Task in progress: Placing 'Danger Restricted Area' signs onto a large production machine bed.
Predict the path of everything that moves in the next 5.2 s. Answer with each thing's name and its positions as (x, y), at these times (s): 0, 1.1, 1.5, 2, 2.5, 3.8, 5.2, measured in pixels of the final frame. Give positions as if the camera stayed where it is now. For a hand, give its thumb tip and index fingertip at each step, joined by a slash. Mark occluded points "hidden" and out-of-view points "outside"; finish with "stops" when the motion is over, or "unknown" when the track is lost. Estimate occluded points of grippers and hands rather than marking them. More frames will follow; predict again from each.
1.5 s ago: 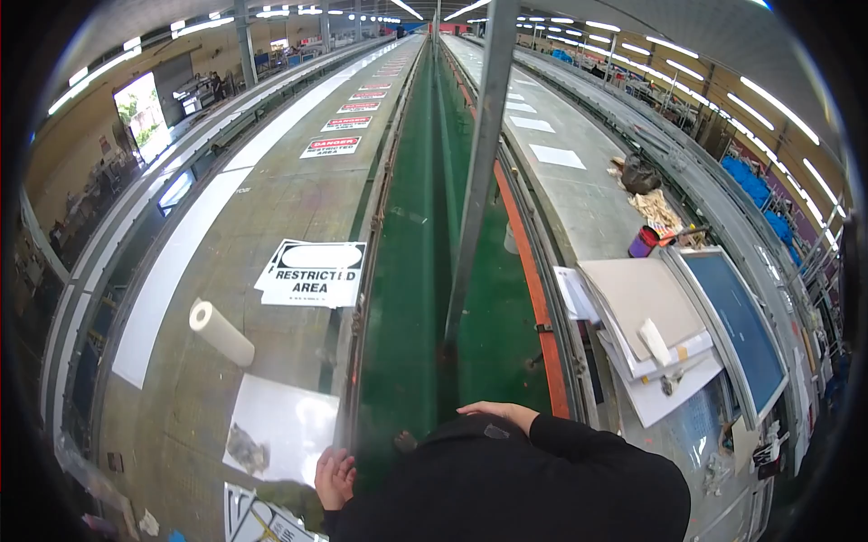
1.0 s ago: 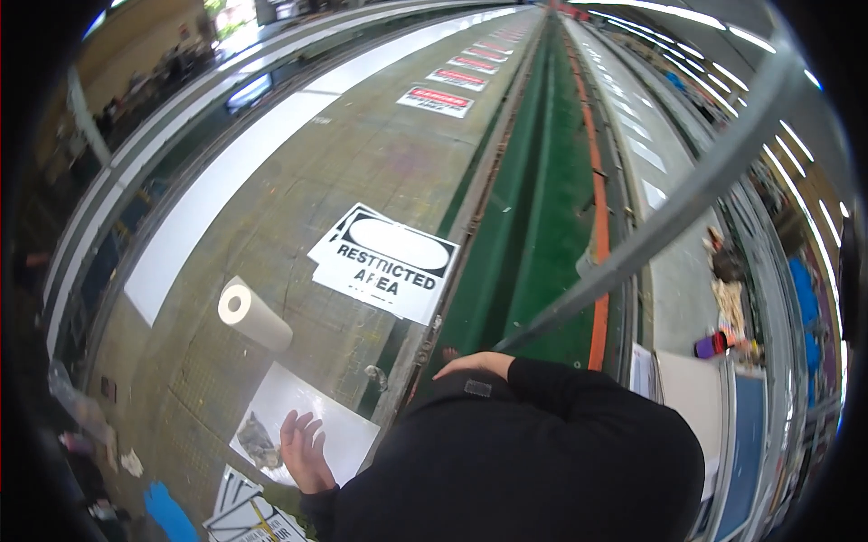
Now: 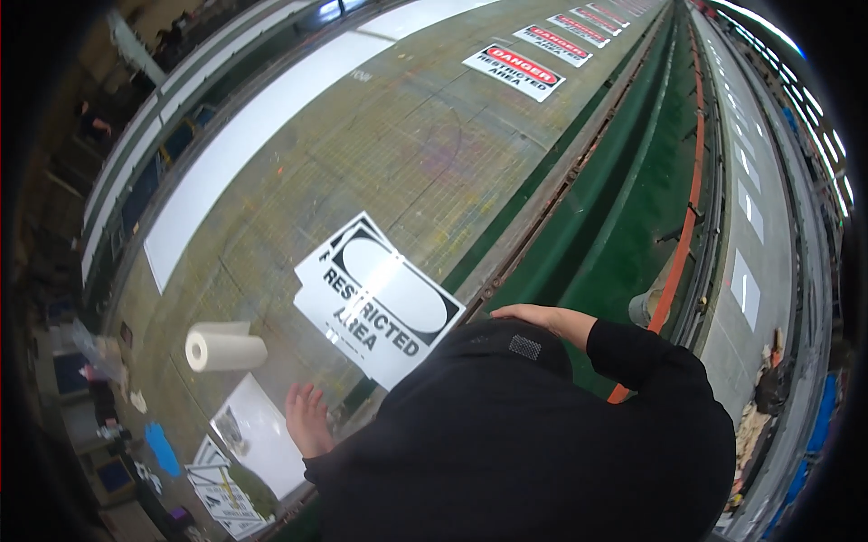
left hand: (299, 402)/(298, 387) (542, 128)/(544, 133) (514, 99)/(516, 115) (506, 107)/(504, 121) (502, 107)/(499, 125) (535, 110)/(535, 120) (526, 121)/(526, 128)
right hand: (499, 318)/(493, 336) (664, 263)/(655, 269) (671, 198)/(666, 202) (657, 137)/(653, 140) (627, 87)/(623, 91) (555, 82)/(550, 87) (557, 79)/(555, 84)

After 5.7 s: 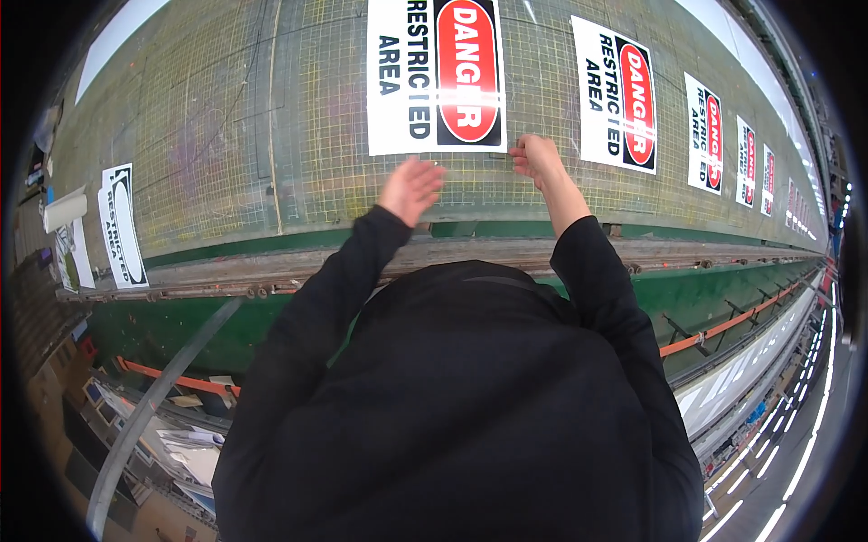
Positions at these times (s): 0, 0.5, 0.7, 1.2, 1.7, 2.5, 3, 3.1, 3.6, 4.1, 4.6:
red and white Danger Restricted Area sign: (435, 73) (435, 73) (435, 71) (434, 72) (433, 70) (437, 66) (439, 62) (438, 60) (400, 100) (330, 220) (344, 248)
left hand: (416, 159)/(434, 165) (488, 143)/(505, 156) (493, 153)/(502, 156) (440, 159)/(452, 159) (382, 147)/(393, 147) (372, 143)/(386, 144) (367, 136)/(383, 135) (366, 132)/(382, 130) (315, 190)/(332, 177) (284, 322)/(290, 303) (444, 212)/(443, 191)
right hand: (523, 143)/(519, 146) (524, 143)/(518, 148) (519, 148)/(517, 155) (511, 150)/(504, 154) (511, 150)/(507, 156) (520, 137)/(512, 146) (529, 129)/(520, 140) (532, 126)/(522, 138) (506, 179)/(495, 188) (565, 268)/(557, 270) (653, 224)/(643, 217)

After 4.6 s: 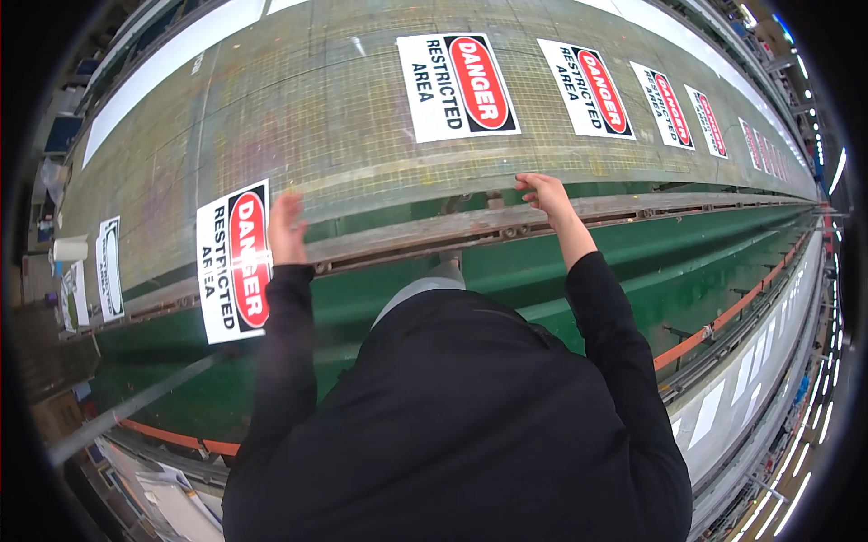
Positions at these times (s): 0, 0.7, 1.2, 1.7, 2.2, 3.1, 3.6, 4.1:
left hand: (278, 206)/(289, 197) (389, 121)/(398, 145) (402, 123)/(398, 147) (392, 122)/(398, 153) (391, 126)/(400, 155) (412, 143)/(410, 149) stops
right hand: (531, 179)/(520, 178) (546, 141)/(538, 141) (549, 137)/(540, 137) (541, 132)/(531, 131) (534, 131)/(526, 131) (538, 135)/(529, 134) (502, 154)/(489, 158) (492, 146)/(479, 148)

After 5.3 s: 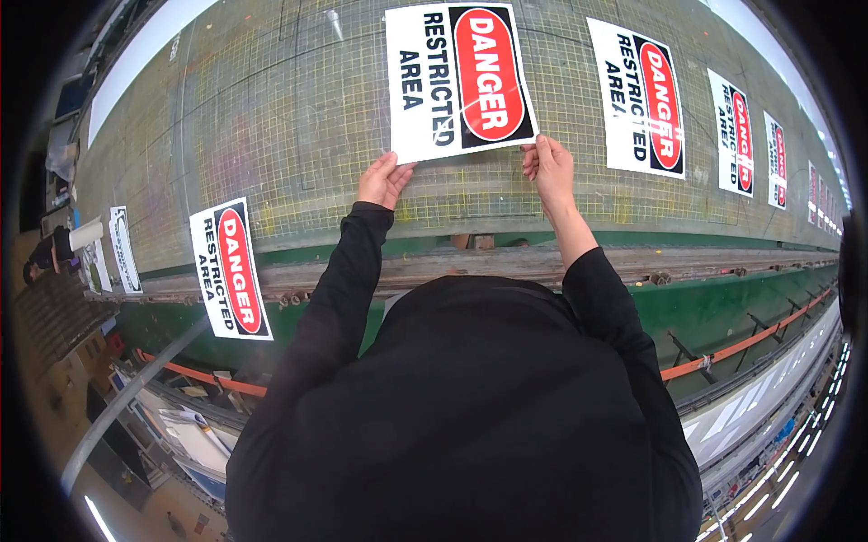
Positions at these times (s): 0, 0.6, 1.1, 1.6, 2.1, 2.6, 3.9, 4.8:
red and white Danger Restricted Area sign: (461, 80) (456, 73) (450, 64) (386, 147) (356, 250) (359, 276) stops
left hand: (393, 156)/(397, 154) (384, 153)/(390, 149) (372, 138)/(380, 133) (310, 246)/(321, 229) (295, 339)/(308, 320) (378, 255)/(373, 238) (555, 141)/(536, 154) (615, 175)/(601, 147)
right hand: (541, 138)/(525, 150) (537, 120)/(521, 137) (557, 115)/(538, 131) (514, 217)/(496, 230) (568, 248)/(562, 255) (687, 203)/(676, 198) (687, 176)/(677, 175) (675, 181)/(677, 156)

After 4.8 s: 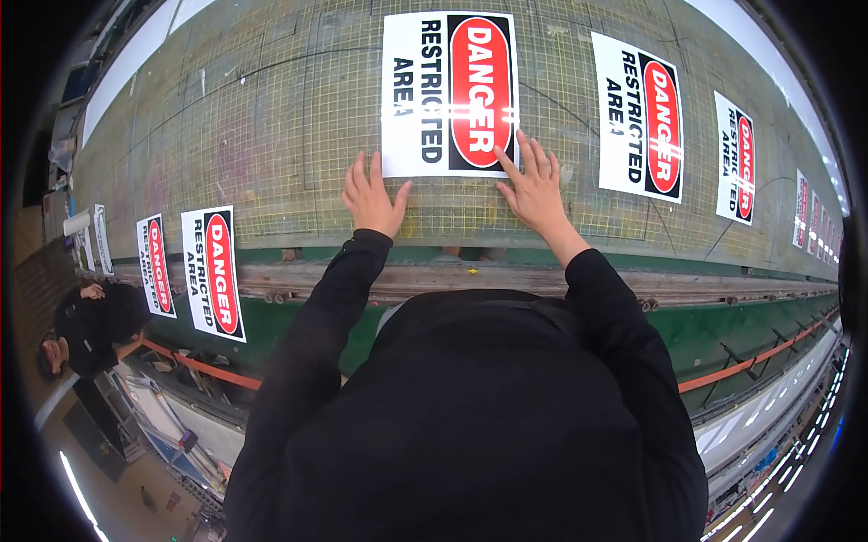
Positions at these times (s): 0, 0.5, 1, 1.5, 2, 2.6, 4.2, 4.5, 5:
left hand: (407, 185)/(377, 157) (395, 182)/(363, 159) (388, 176)/(370, 159) (375, 180)/(378, 170) (374, 179)/(382, 176) (378, 175)/(387, 172) (386, 164)/(393, 166) (382, 164)/(391, 165) (379, 166)/(389, 166)
right hand: (506, 183)/(502, 150) (504, 187)/(497, 156) (533, 179)/(535, 167) (531, 180)/(526, 181) (519, 173)/(511, 177) (520, 178)/(514, 172) (450, 186)/(436, 179) (479, 189)/(468, 178) (528, 174)/(513, 178)

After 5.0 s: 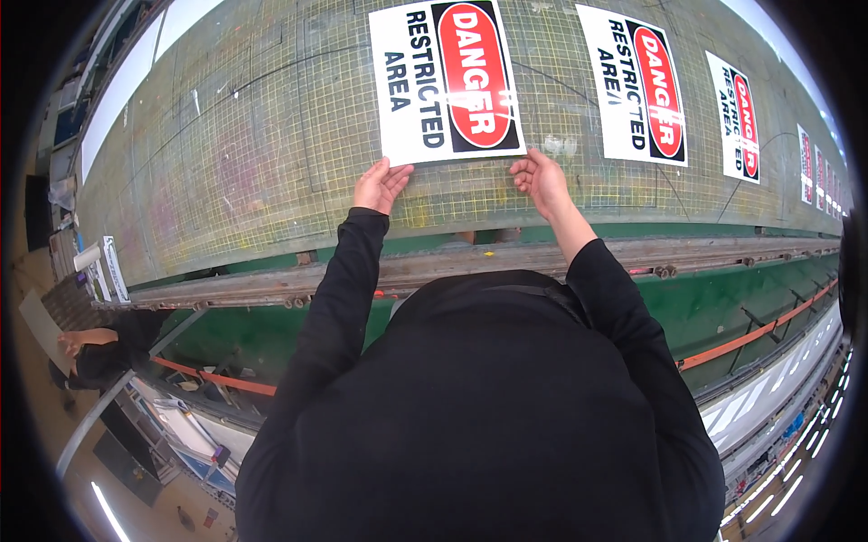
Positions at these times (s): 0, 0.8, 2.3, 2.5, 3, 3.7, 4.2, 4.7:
red and white Danger Restricted Area sign: (448, 80) (447, 77) (447, 219) (485, 291) (536, 269) stops
left hand: (384, 160)/(394, 158) (389, 158)/(396, 156) (299, 271)/(304, 245) (335, 281)/(340, 253) (418, 213)/(412, 192) (601, 108)/(587, 111) (558, 125)/(544, 133) (568, 122)/(560, 142)
right hand: (533, 152)/(519, 157) (531, 131)/(521, 144) (484, 263)/(481, 270) (551, 293)/(549, 294) (698, 281)/(689, 278) (742, 237)/(738, 228) (721, 190)/(712, 186) (704, 160)/(693, 157)

